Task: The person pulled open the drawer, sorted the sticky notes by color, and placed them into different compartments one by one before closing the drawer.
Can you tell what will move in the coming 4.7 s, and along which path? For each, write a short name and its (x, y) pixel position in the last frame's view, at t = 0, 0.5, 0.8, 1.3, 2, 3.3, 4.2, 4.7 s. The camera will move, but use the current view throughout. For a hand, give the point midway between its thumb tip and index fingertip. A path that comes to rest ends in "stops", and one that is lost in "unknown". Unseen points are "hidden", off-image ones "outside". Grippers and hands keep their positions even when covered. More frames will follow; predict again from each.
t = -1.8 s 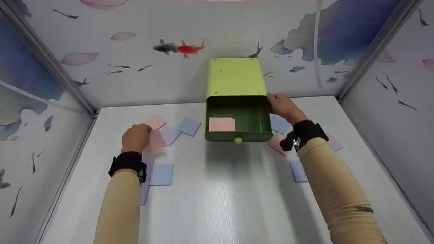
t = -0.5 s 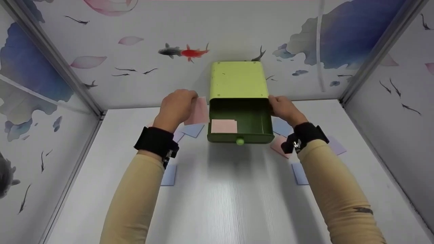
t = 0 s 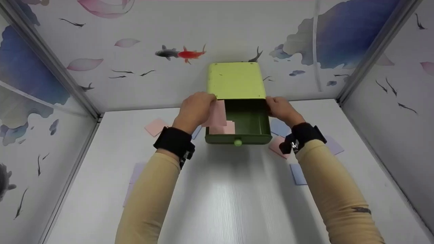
pink sticky note pad: (216, 114) (225, 121) (226, 124) (226, 126) (226, 127) (220, 127) stops
left hand: (216, 106) (226, 112) (225, 115) (223, 119) (225, 121) (187, 114) (161, 138) (162, 136)

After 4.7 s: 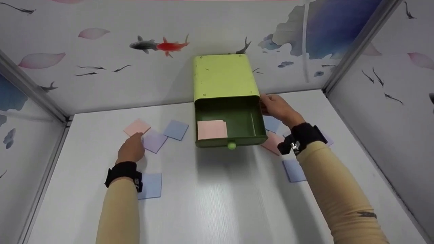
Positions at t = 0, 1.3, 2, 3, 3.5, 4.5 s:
pink sticky note pad: (137, 128) (133, 140) (135, 148) (137, 153) (137, 147) (167, 126)
left hand: (145, 140) (143, 149) (140, 151) (133, 144) (134, 136) (166, 111)

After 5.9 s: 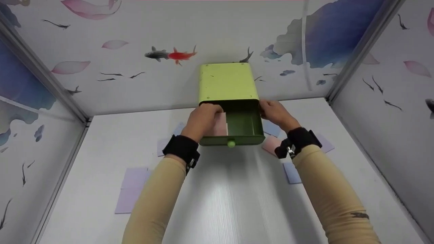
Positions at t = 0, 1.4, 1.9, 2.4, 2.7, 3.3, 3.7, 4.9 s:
left hand: (222, 115) (221, 122) (221, 119) (204, 105) (199, 100) (205, 100) stops
right hand: (261, 107) (259, 107) (262, 106) (269, 110) (276, 125) (278, 144) (276, 149) (276, 142)

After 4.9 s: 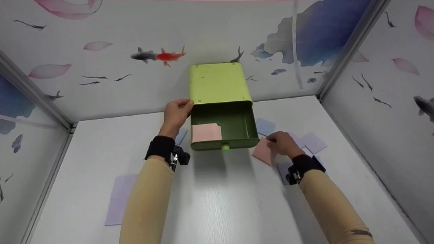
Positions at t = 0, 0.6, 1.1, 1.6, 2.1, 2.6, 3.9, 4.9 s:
pink sticky note pad: (265, 151) (273, 130) (272, 114) (248, 116) (236, 125) (233, 129) stops
right hand: (269, 143) (276, 120) (275, 105) (249, 105) (236, 116) (234, 124) (231, 124) (228, 167)

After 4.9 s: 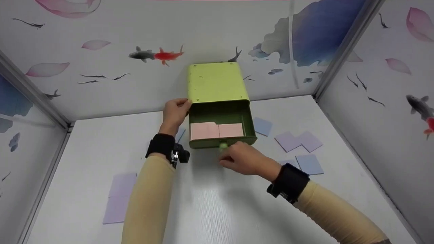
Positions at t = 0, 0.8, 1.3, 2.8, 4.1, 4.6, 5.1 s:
green drawer with round knob: (222, 128) (222, 128) (223, 126) (219, 110) stops
right hand: (227, 165) (225, 153) (229, 151) (223, 122) (221, 118) (225, 126) (223, 133)

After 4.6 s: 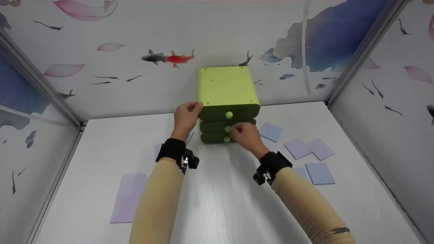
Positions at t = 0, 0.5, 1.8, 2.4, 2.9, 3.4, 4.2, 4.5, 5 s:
green drawer with round knob: (228, 126) (228, 126) (228, 128) (229, 132) (229, 135) (230, 139) (231, 144) stops
right hand: (234, 131) (232, 138) (230, 138) (233, 146) (232, 154) (233, 161) (235, 170) stops

